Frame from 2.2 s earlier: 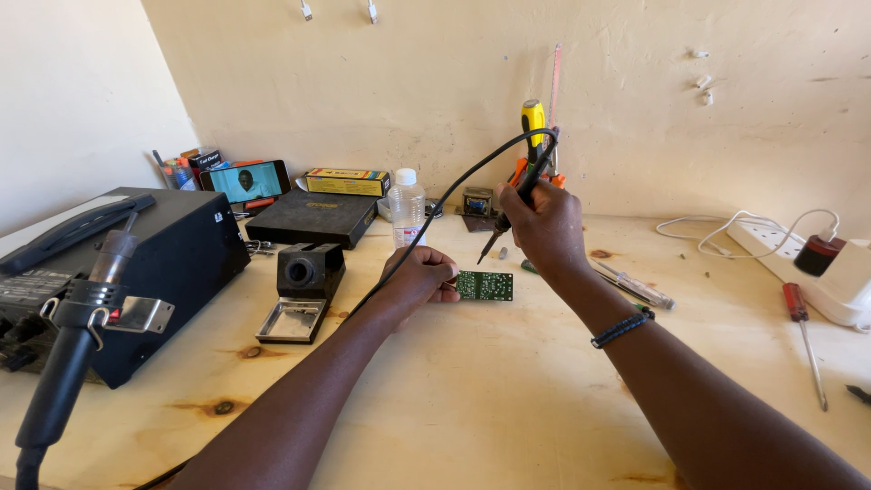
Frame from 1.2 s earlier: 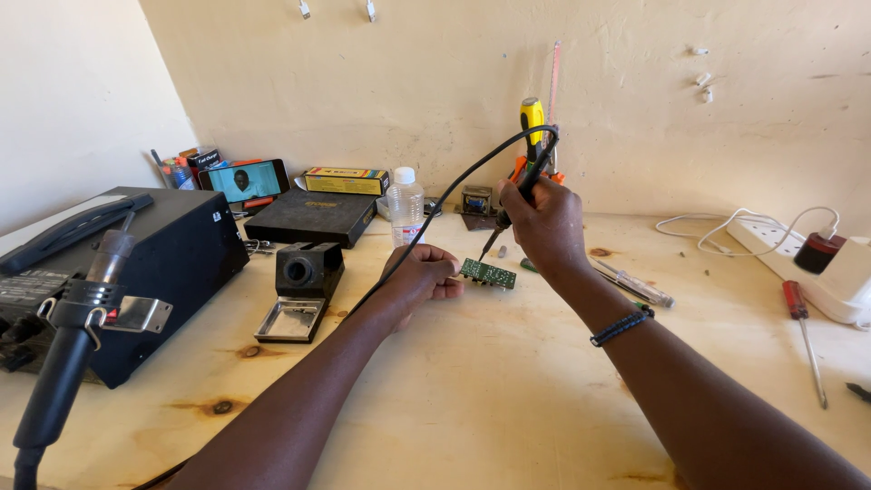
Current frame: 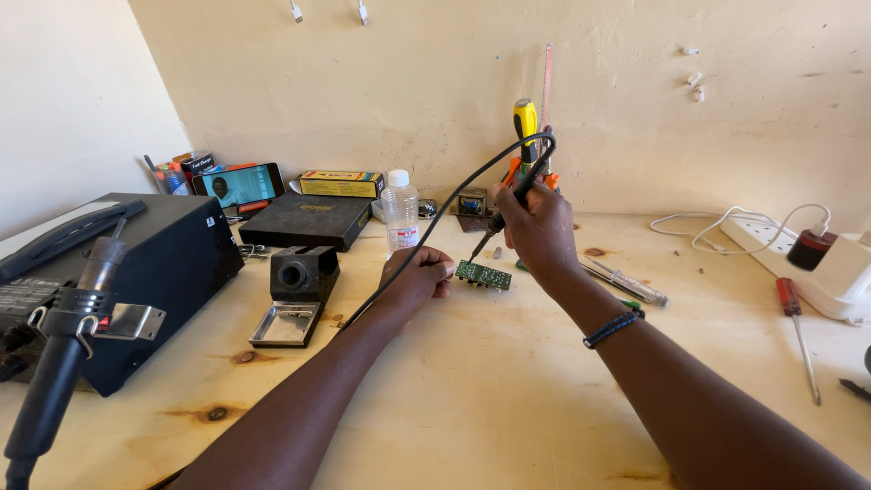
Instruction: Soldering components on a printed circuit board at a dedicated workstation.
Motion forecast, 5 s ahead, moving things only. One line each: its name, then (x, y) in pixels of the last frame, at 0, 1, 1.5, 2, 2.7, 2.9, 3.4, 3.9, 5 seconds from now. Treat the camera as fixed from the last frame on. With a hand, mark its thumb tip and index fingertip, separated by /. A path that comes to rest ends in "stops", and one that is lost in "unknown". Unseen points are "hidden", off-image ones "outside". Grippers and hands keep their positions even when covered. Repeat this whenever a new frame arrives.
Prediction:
right hand: (497, 189)/(499, 226) (495, 191)/(496, 227) (493, 192)/(496, 229) (493, 190)/(496, 221) (504, 189)/(504, 216) (507, 191)/(503, 218) (516, 197)/(514, 220) (512, 199)/(506, 215) (498, 208)/(491, 212)

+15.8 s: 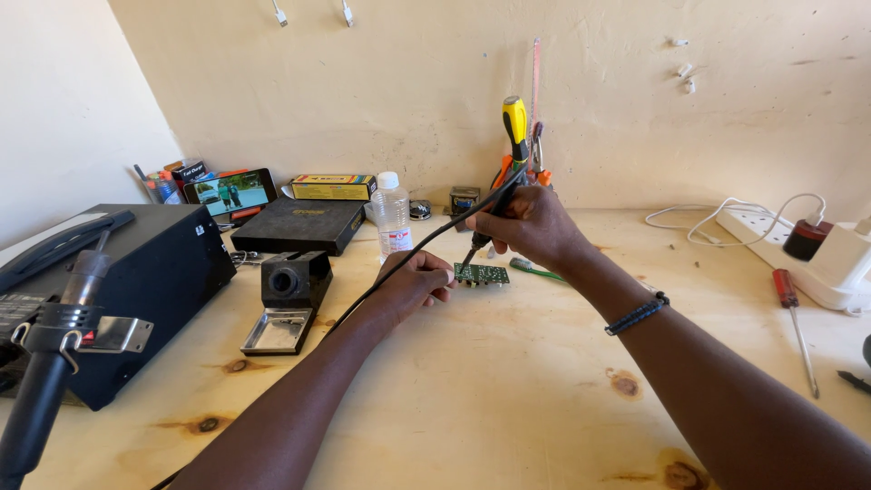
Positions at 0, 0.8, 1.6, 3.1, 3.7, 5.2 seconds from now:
left hand: (447, 279)/(451, 275) (448, 281)/(451, 275) (447, 281)/(451, 275) (449, 281)/(452, 275) (449, 281)/(452, 276) (425, 265)/(428, 261)

